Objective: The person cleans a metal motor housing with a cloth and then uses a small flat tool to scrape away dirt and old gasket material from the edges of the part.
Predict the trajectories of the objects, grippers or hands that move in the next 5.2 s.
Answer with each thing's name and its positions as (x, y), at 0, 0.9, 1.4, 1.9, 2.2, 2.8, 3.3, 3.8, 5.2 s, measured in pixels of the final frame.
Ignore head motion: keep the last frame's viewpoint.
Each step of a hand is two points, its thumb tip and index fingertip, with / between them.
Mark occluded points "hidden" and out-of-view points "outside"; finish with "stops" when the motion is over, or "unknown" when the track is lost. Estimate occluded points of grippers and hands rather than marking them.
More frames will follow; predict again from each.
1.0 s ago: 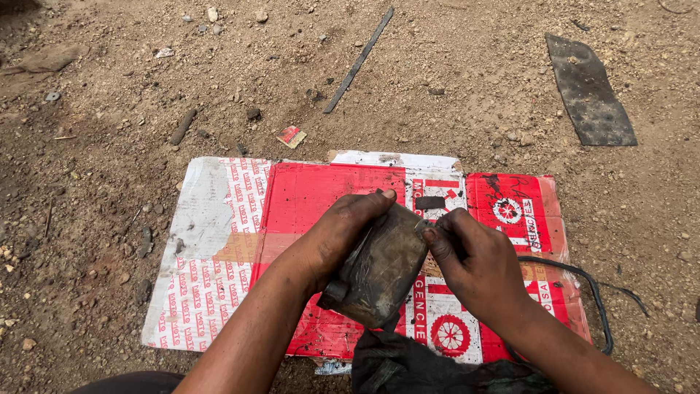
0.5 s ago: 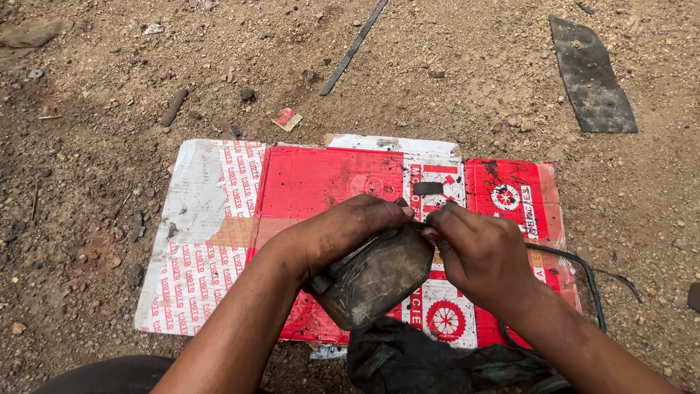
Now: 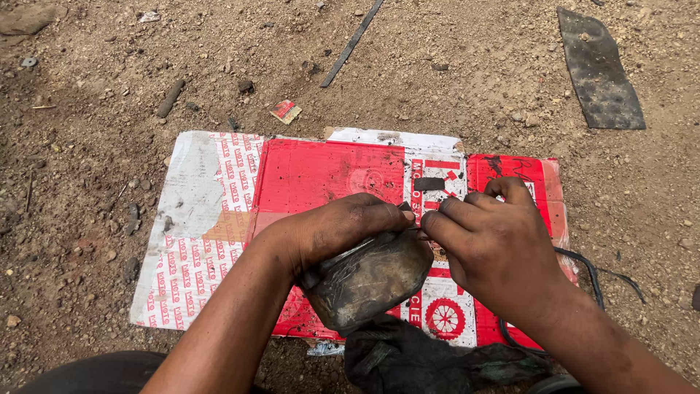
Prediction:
dirty metal motor housing: (370, 279) (365, 277) (366, 277) (361, 286) (372, 271) (367, 258) (375, 247) (380, 242) (366, 266)
small flat dark scraper: (419, 229) (412, 227) (452, 218) (405, 280) (411, 266) (422, 241) (430, 221) (428, 210) (389, 251)
left hand: (402, 224)/(410, 236) (396, 215)/(405, 233) (414, 208)/(401, 245) (419, 214)/(402, 248) (408, 192)/(400, 233) (385, 159)/(390, 204) (392, 172)/(381, 205) (379, 161)/(365, 190) (395, 187)/(368, 199)
right hand: (444, 238)/(432, 227) (420, 234)/(437, 232) (453, 210)/(459, 219) (394, 271)/(429, 276) (417, 301)/(449, 288) (394, 316)/(420, 301) (441, 229)/(456, 224) (431, 211)/(456, 226) (416, 236)/(430, 237)

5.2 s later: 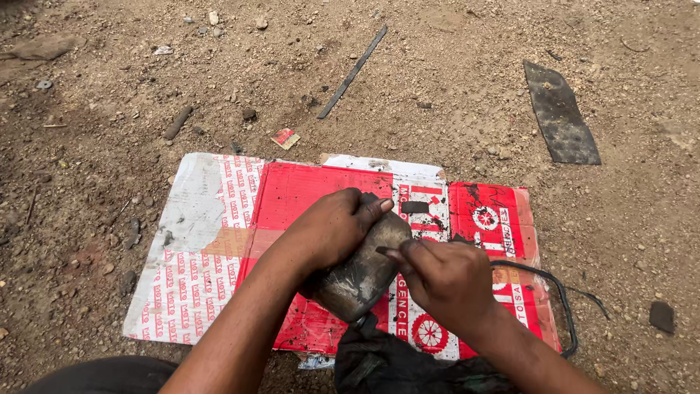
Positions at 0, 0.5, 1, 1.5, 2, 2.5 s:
dirty metal motor housing: (361, 267) (369, 252) (373, 260) (377, 256) stops
small flat dark scraper: (384, 251) (512, 155) (399, 242) (481, 170) (383, 315) (444, 228)
right hand: (408, 237)/(419, 238) (483, 176)/(482, 204) (416, 234)/(429, 234) (455, 197)/(463, 213) (396, 297)/(409, 293) (451, 237)/(453, 225)

